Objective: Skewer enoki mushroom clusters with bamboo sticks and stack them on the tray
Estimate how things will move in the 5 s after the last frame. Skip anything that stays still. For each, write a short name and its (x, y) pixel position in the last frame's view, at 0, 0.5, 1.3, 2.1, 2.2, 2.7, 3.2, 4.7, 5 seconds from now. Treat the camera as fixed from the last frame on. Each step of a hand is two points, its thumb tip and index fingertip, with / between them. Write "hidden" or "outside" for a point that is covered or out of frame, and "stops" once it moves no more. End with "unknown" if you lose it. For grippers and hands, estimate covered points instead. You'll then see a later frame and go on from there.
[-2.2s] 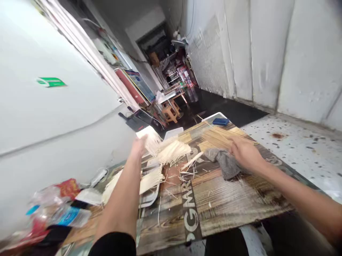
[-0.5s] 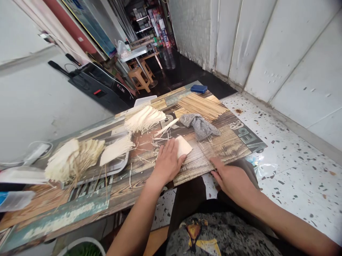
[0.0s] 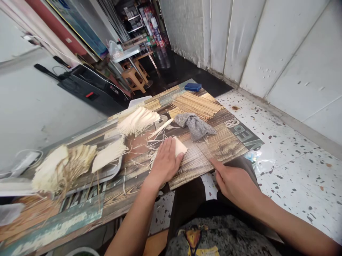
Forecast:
thin bamboo skewer: (205, 156) (205, 163) hidden (197, 167) stops
left hand: (181, 153)/(174, 140) (181, 153)/(175, 139) (181, 153)/(175, 140) (181, 153)/(174, 140) (181, 154)/(175, 140) (186, 165)/(181, 148) (189, 170)/(183, 151) stops
right hand: (218, 171)/(211, 159) (231, 192)/(213, 172) unknown

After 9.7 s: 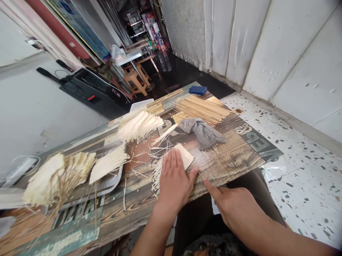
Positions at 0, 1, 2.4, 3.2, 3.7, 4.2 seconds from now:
thin bamboo skewer: (200, 176) (197, 173) (199, 172) (200, 170) (197, 167) (197, 167)
left hand: (197, 170)/(179, 151) (199, 170)/(182, 151) (188, 165)/(177, 150) (190, 164)/(178, 150) stops
right hand: (225, 200)/(205, 181) (219, 200)/(201, 178) (219, 190)/(201, 177) (224, 185)/(201, 176) (218, 183)/(199, 170) (220, 180)/(200, 169)

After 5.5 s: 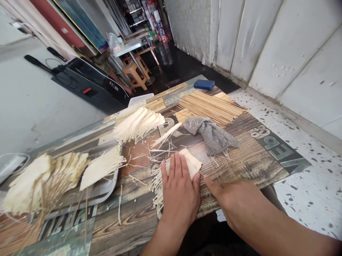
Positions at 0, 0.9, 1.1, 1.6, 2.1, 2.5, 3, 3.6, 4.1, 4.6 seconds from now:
right hand: (229, 199)/(206, 179) (220, 199)/(201, 177) (218, 196)/(201, 178) (216, 193)/(200, 177) (223, 197)/(201, 176) (217, 194)/(200, 176) (217, 193)/(201, 173) (214, 191)/(199, 173) (212, 186)/(198, 172) unknown

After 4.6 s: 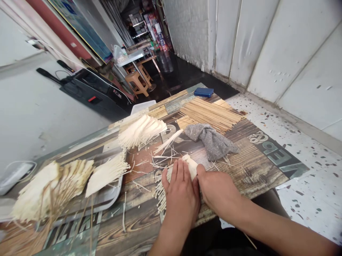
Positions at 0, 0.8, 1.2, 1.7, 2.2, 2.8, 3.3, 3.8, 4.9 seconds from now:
flat enoki mushroom cluster: (178, 175) (191, 208) (190, 180) (190, 174) (190, 172) (145, 193) outside hidden (105, 182)
thin bamboo skewer: hidden (216, 197) (194, 205) (199, 200) (199, 200) (202, 181) (54, 213) hidden hidden
left hand: (192, 177)/(187, 162) (181, 197)/(164, 172) (166, 211)/(154, 189) (186, 206)/(183, 181) (188, 206)/(184, 181) (164, 211)/(144, 194) (126, 221)/(83, 217) (101, 244)/(64, 245) (146, 123)/(137, 115)

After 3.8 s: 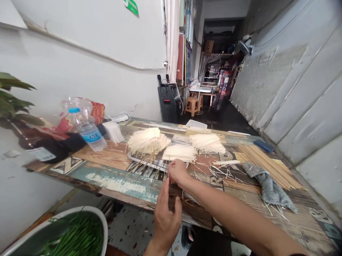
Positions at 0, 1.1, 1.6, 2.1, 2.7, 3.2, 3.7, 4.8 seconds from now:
flat enoki mushroom cluster: hidden (211, 139) (207, 137) (202, 126) (221, 167) (247, 208) (253, 203) (242, 199)
thin bamboo skewer: hidden hidden hidden hidden (275, 173) (296, 248) outside (277, 244)
left hand: (175, 196)/(169, 179) (216, 141)/(211, 132) (214, 137)/(211, 134) (205, 118)/(202, 118) (226, 167)/(218, 163) (258, 234)/(256, 200) (272, 230)/(266, 214) (254, 214)/(248, 190)

